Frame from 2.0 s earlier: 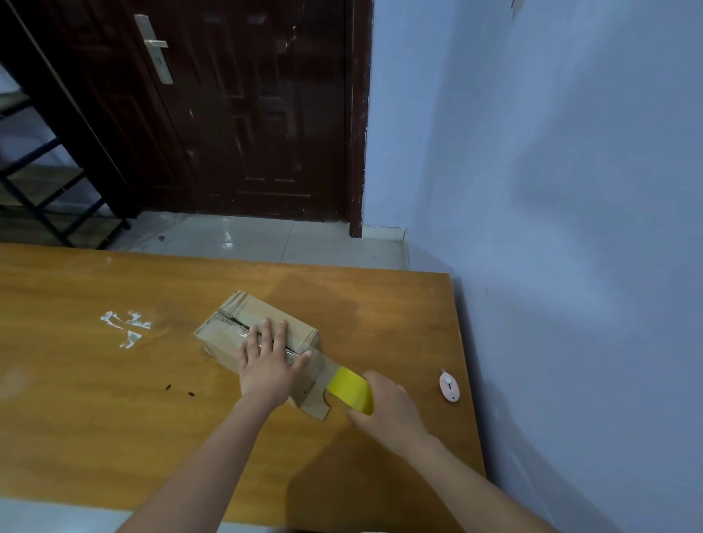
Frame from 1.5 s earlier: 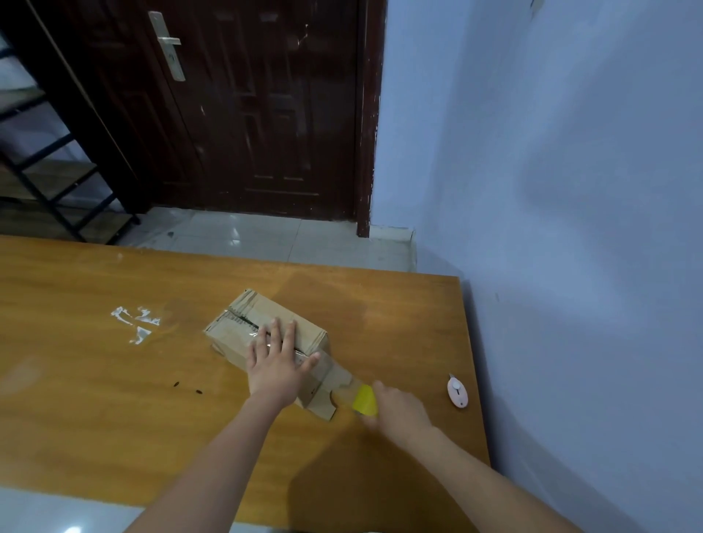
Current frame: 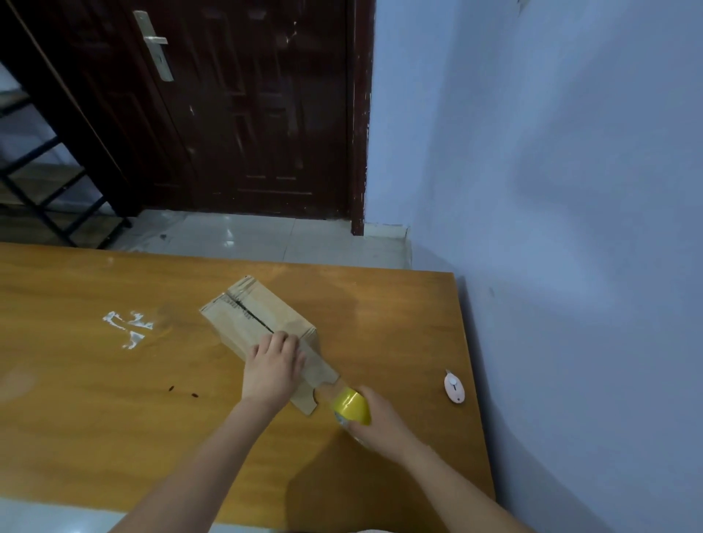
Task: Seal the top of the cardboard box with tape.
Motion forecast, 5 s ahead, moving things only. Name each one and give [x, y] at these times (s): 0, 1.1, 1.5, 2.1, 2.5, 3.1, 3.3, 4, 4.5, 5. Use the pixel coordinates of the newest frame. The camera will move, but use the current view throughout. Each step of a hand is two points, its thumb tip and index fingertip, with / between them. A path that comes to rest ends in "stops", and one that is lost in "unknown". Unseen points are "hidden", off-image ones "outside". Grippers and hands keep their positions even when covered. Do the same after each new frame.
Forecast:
yellow tape roll: [351, 407] [361, 423] [361, 422] [361, 425] [361, 427] [359, 422] [359, 423] [348, 430] stops
small pink oval cutter: [454, 387] [454, 387] [454, 384] [343, 371] [324, 367] [375, 357] [395, 389] [402, 392] stops
left hand: [301, 354]/[292, 346] [351, 404]/[285, 340] [351, 405]/[287, 339] [352, 404]/[287, 339] [352, 403]/[289, 339] [351, 404]/[287, 340] [351, 404]/[286, 340] [314, 380]/[293, 340] [310, 355]/[285, 326] [308, 357]/[287, 327]
right hand: [343, 421]/[347, 392] [389, 399]/[397, 385] [449, 386]/[472, 386] [338, 368]/[345, 373] [318, 369]/[329, 361] [371, 355]/[382, 352] [394, 389]/[402, 377] [317, 374]/[326, 375] [325, 379]/[330, 385] [327, 381]/[331, 388]

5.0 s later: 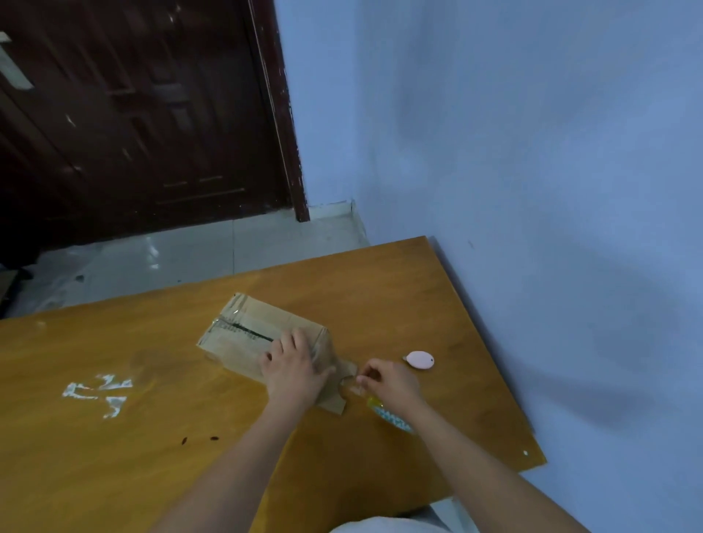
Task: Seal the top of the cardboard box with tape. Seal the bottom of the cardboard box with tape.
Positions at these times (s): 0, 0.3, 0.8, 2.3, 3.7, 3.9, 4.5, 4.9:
cardboard box: [266, 343] [265, 344] [261, 346] [289, 394] stops
yellow tape roll: [390, 413] [392, 415] [391, 420] [360, 368] [353, 325] [330, 315] [343, 343] [374, 381]
left hand: [330, 358]/[297, 336] [323, 352]/[297, 332] [316, 348]/[303, 332] [336, 293]/[328, 308] [316, 270]/[311, 272] [297, 271]/[292, 280] [317, 298]/[316, 314] [314, 291]/[307, 309]
right hand: [355, 375]/[361, 380] [354, 376]/[363, 381] [358, 374]/[369, 385] [333, 302]/[338, 312] [342, 298]/[349, 304] [340, 306]/[327, 295] [341, 309]/[350, 338] [359, 332]/[383, 361]

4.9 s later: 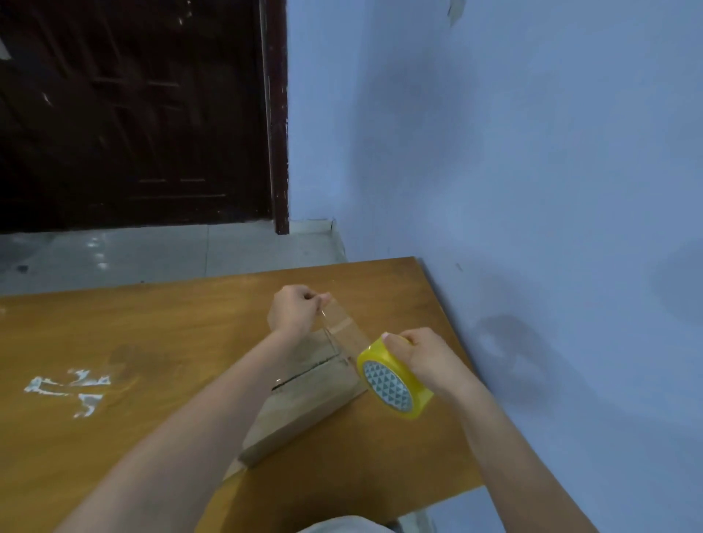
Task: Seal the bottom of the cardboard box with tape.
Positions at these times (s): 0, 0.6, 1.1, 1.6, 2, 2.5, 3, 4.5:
yellow tape roll: [394, 378] [386, 399] [393, 406] [386, 418] [386, 417] [382, 415] [379, 415] [370, 413]
left hand: [327, 294]/[320, 310] [321, 312]/[324, 320] [322, 307]/[323, 314] [324, 309]/[325, 317] [324, 310]/[325, 316] [322, 307]/[323, 315] [324, 310]/[323, 318] [299, 327]/[300, 329]
right hand: [381, 332]/[404, 359] [371, 356]/[381, 365] [383, 362]/[386, 371] [378, 386]/[385, 411] [379, 385]/[385, 409] [376, 382]/[378, 401] [372, 386]/[378, 405] [364, 382]/[363, 393]

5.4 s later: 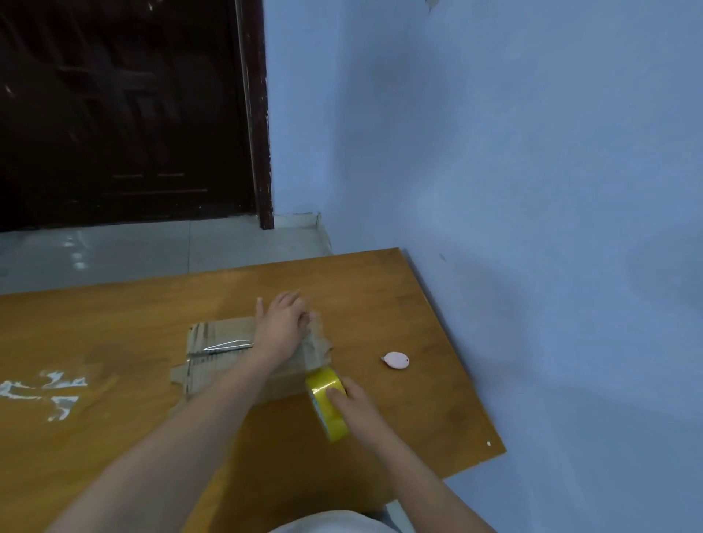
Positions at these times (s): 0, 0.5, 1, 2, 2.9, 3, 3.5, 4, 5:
yellow tape roll: [327, 403] [324, 391] [321, 415] [326, 430] [327, 435] [330, 433] stops
small pink oval cutter: [397, 360] [397, 360] [397, 360] [397, 360] [397, 360] [397, 360] [392, 359] [374, 377] [334, 376]
left hand: [307, 310]/[309, 296] [309, 354]/[309, 330] [307, 356]/[307, 329] [308, 355]/[309, 331] [330, 420]/[309, 350] [334, 422]/[308, 347] [336, 424]/[305, 342] stops
right hand: [326, 389]/[319, 386] [319, 379]/[313, 379] [320, 392]/[318, 405] [324, 402]/[331, 425] [334, 390]/[324, 429] [337, 383]/[324, 418] [388, 377]/[394, 350] [370, 378]/[364, 374] [325, 376]/[330, 361]

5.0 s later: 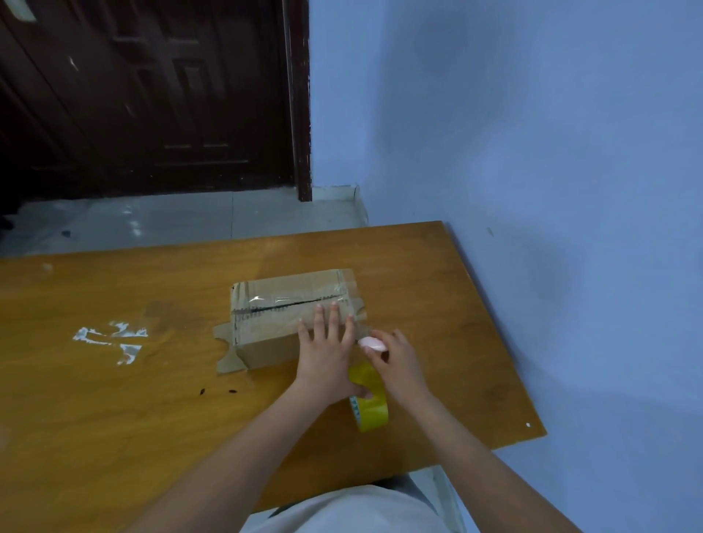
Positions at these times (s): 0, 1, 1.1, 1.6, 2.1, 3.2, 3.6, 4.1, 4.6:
cardboard box: [291, 316] [293, 314] [293, 314] [292, 316] [289, 315] [272, 321] stops
yellow tape roll: [369, 397] [370, 394] [371, 393] [367, 397] [367, 402] [400, 351] [405, 350] [403, 342] [403, 335]
small pink oval cutter: [372, 344] [428, 366] [427, 364] [436, 370] stops
left hand: [374, 390]/[349, 308] [376, 391]/[347, 308] [376, 391]/[348, 308] [358, 340]/[347, 306] [355, 335]/[338, 310] [328, 346]/[318, 317] [397, 362]/[389, 344] [408, 321]/[406, 339] [404, 311]/[410, 323]
right hand: [364, 344]/[368, 329] [426, 370]/[432, 359] [420, 364]/[431, 349] [359, 355]/[360, 357] [362, 365]/[362, 368] [405, 318]/[407, 325] [397, 319]/[400, 326] [391, 315]/[393, 321] [388, 311]/[388, 315]

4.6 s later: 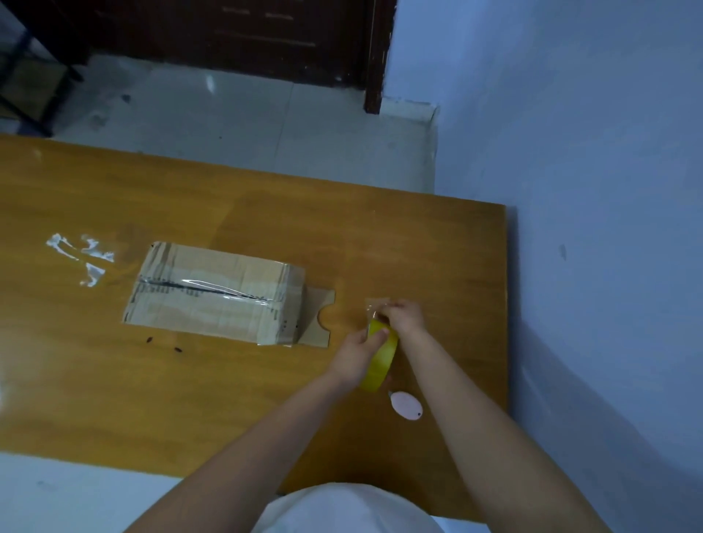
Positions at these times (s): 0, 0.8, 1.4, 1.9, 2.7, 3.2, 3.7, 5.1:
left hand: [387, 330]/[385, 352] [393, 349]/[387, 369] [384, 335]/[388, 355] [387, 313]/[387, 338] [378, 314]/[360, 309] [280, 284]/[273, 239] [278, 290]/[272, 245] [281, 292]/[274, 247]
right hand: [379, 312]/[379, 315] [389, 296]/[389, 303] [389, 294]/[389, 296] [384, 294]/[391, 295] [396, 267]/[399, 264] [301, 285]/[299, 276] [296, 288]/[294, 273] [288, 341]/[298, 332]

